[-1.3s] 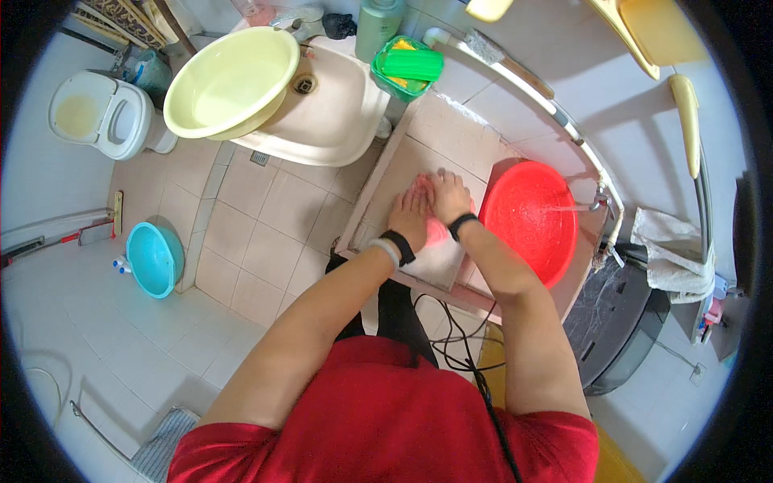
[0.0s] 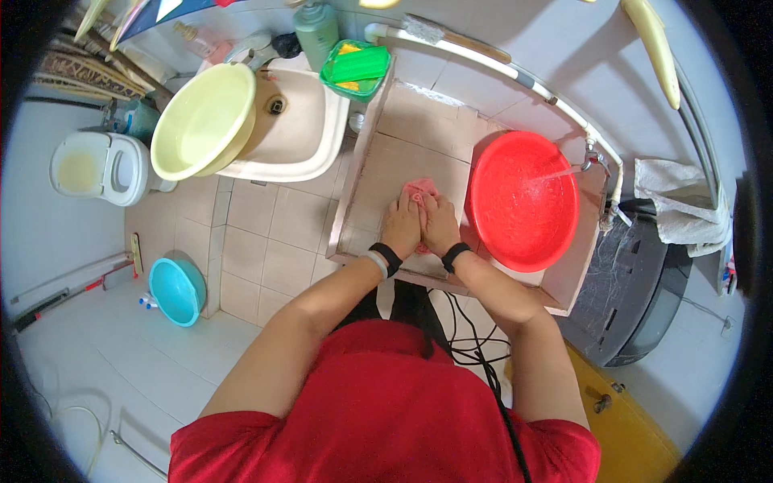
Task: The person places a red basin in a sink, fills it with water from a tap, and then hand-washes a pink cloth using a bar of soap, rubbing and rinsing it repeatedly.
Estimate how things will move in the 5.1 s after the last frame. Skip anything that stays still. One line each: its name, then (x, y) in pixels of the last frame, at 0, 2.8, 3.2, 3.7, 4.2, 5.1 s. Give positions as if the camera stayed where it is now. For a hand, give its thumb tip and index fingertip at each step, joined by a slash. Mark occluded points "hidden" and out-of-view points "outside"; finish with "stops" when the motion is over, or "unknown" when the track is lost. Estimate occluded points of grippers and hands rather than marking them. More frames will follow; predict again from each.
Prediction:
pink cloth: (420, 198) (420, 152) (428, 151) (445, 142) (439, 143) (433, 140)
left hand: (414, 204)/(409, 193) (428, 179)/(430, 147) (418, 150)/(415, 147) (430, 113)/(420, 111) (422, 135)/(415, 132) (432, 155)/(423, 125)
right hand: (420, 200)/(423, 189) (508, 209)/(506, 212) (479, 172)/(466, 170) (493, 177)/(478, 169) (506, 197)/(495, 193) (528, 151)/(527, 144)

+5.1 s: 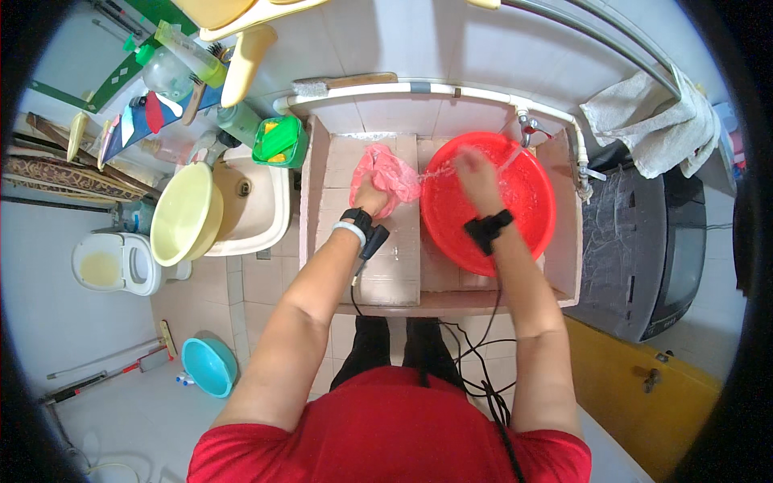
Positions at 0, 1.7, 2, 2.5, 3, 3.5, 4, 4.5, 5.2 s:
pink cloth: (386, 178) (381, 189) (389, 190) (374, 218) (375, 225) (372, 225) (381, 221) (388, 229) (385, 237)
left hand: (389, 192)/(375, 167) (376, 223)/(373, 201) (370, 216)/(377, 203) (369, 250)/(363, 221) (372, 239)/(372, 235) (354, 220)/(347, 199) (377, 233)/(372, 218) (387, 219)/(383, 210) (382, 256)/(374, 230)
right hand: (465, 155)/(466, 149) (483, 209)/(472, 210) (415, 177)/(408, 182) (368, 201)/(370, 192) (375, 228)/(370, 211) (381, 214)/(371, 200) (382, 237)/(381, 223) (380, 203)/(384, 192) (383, 246)/(382, 228)

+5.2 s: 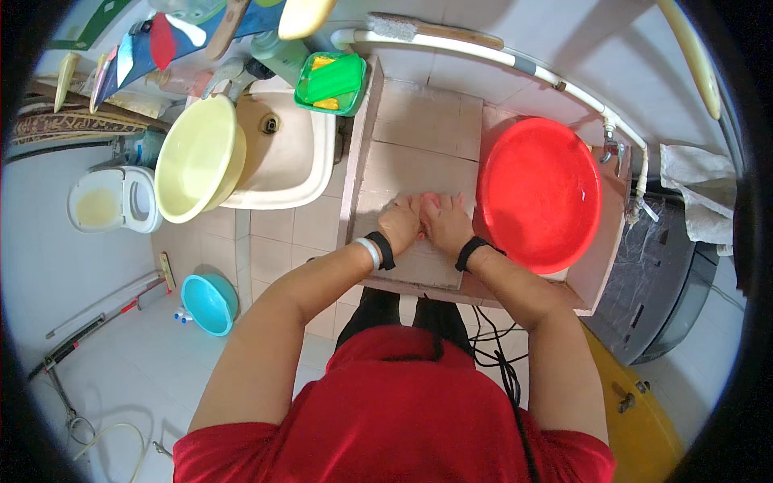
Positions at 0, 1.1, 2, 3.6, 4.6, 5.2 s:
pink cloth: (428, 206) (443, 179) (443, 153) (435, 152) (413, 169) (426, 195)
left hand: (419, 226)/(414, 196) (438, 172)/(436, 145) (442, 170)/(452, 149) (417, 159)/(417, 155) (391, 186)/(392, 161) (418, 222)/(422, 191)
right hand: (426, 218)/(427, 198) (457, 175)/(460, 154) (517, 183)/(509, 183) (502, 179)/(491, 172) (438, 128)/(443, 123) (423, 214)/(428, 188)

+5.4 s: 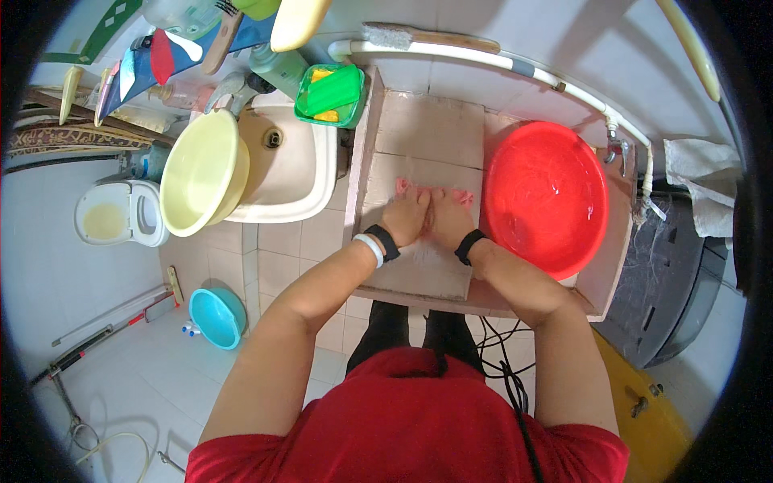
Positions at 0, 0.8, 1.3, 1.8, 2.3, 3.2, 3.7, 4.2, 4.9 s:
pink cloth: (432, 197) (418, 229) (429, 213) (434, 211) (433, 215) (434, 211) (431, 196) (450, 217) (547, 208)
left hand: (423, 218)/(422, 194) (421, 252)/(411, 188) (425, 221)/(428, 196) (431, 212)/(427, 188) (428, 247)/(421, 188) (429, 216)/(422, 188) (428, 210)/(422, 179) (411, 229)/(413, 181) (491, 191)/(508, 159)
right hand: (426, 210)/(430, 193) (429, 229)/(429, 202) (437, 224)/(441, 200) (440, 212)/(447, 190) (441, 235)/(436, 208) (434, 193)/(437, 183) (431, 187)/(437, 180) (474, 200)/(479, 208) (628, 207)/(617, 206)

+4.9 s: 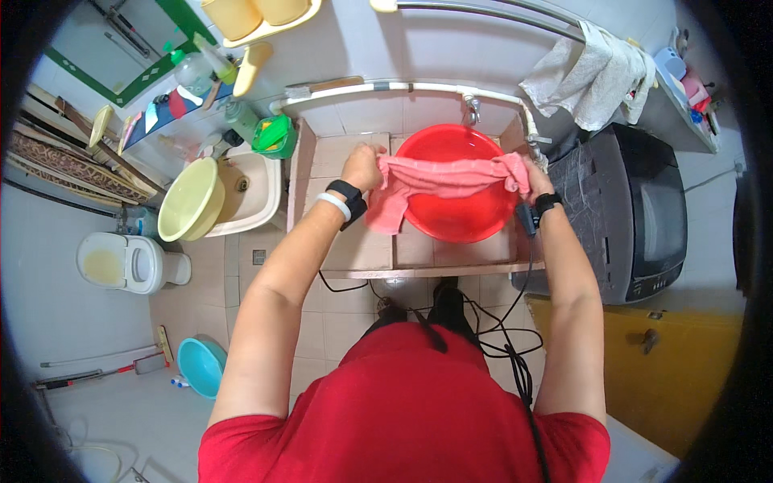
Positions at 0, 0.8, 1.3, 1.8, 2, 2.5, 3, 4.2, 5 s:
pink cloth: (443, 178) (442, 187) (451, 204) (463, 161) (454, 166) (463, 196) (450, 190) (443, 191) (459, 181)
left hand: (385, 169)/(391, 144) (433, 215)/(429, 203) (436, 216)/(430, 207) (412, 139)/(414, 140) (414, 142)/(420, 135) (446, 192)/(437, 189) (444, 165)/(453, 176) (452, 214)/(444, 189) (459, 196)/(453, 191)
right hand: (528, 159)/(519, 162) (458, 214)/(449, 199) (470, 230)/(472, 225) (511, 150)/(507, 145) (509, 165)/(505, 161) (468, 202)/(476, 194) (447, 181)/(441, 178) (471, 229)/(460, 214) (478, 163)/(480, 151)

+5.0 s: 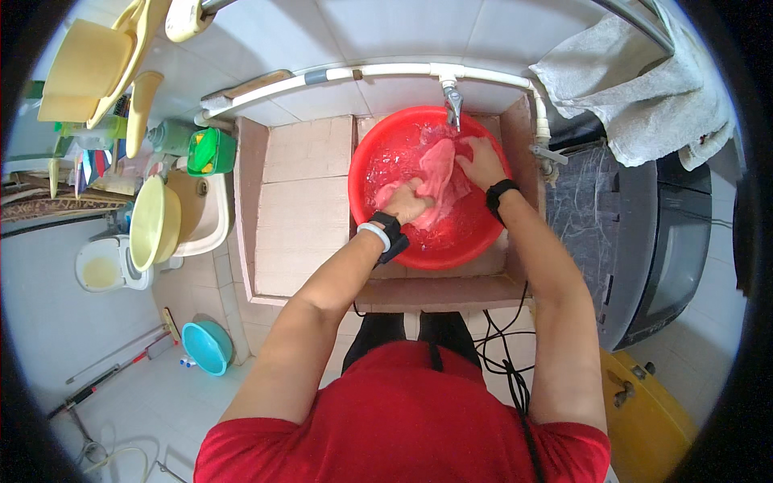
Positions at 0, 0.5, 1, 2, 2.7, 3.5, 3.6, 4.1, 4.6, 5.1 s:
pink cloth: (432, 181) (415, 192) (419, 181) (429, 202) (407, 192) (424, 201) (418, 197) (399, 180) (427, 187) (403, 181)
left hand: (431, 202)/(425, 192) (396, 192)/(397, 194) (409, 190)/(410, 187) (419, 206)/(416, 214) (400, 150)/(413, 158) (419, 188)/(422, 193) (417, 182)/(425, 193) (395, 152)/(406, 152) (423, 191)/(408, 181) (421, 179)/(430, 196)
right hand: (458, 157)/(462, 139) (434, 182)/(442, 171) (424, 181)/(436, 160) (442, 185)/(459, 168) (401, 160)/(399, 160) (440, 182)/(457, 167) (422, 189)/(430, 182) (399, 158)/(400, 156) (447, 166)/(454, 159) (420, 190)/(430, 176)

